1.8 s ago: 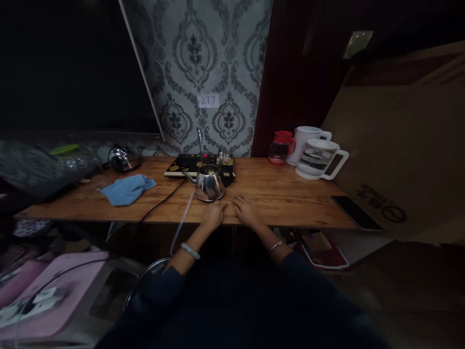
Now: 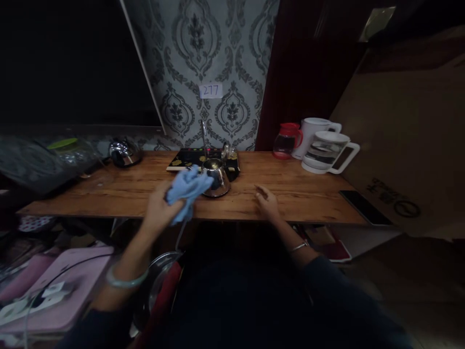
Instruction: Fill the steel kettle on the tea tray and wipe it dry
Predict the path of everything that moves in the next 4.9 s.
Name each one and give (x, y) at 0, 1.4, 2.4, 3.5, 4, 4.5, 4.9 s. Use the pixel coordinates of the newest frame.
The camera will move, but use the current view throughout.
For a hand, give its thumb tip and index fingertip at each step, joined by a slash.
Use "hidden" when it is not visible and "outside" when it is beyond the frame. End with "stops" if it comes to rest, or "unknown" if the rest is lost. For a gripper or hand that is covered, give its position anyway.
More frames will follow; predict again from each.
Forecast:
light blue cloth: (187, 191) (251, 201) (248, 205) (186, 225) (180, 210) (216, 209) (246, 209)
left hand: (195, 202)/(192, 190) (253, 191)/(256, 188) (238, 227)/(243, 225) (195, 212)/(193, 202) (183, 204)/(186, 193) unknown
right hand: (257, 194)/(253, 185) (258, 211)/(260, 198) (259, 216)/(253, 208) (212, 226)/(200, 205) (263, 199)/(262, 197) (269, 197)/(266, 195) (276, 195)/(275, 194)

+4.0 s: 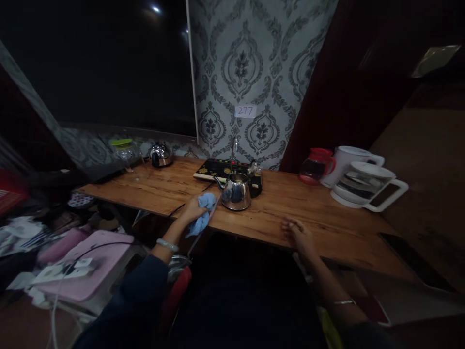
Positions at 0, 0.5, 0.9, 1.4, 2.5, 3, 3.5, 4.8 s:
light blue cloth: (203, 213) (238, 220) (268, 226) (276, 234) (158, 195) stops
right hand: (287, 220)/(285, 217) (293, 219)/(290, 216) (302, 219)/(299, 217) (303, 221)/(299, 220) (299, 222)/(294, 220) stops

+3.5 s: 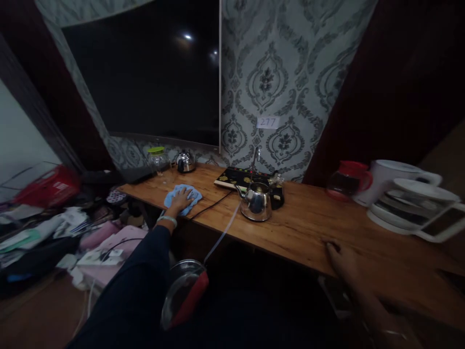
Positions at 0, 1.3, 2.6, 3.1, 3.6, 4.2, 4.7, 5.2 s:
left hand: (192, 198)/(191, 190) (227, 209)/(229, 213) stops

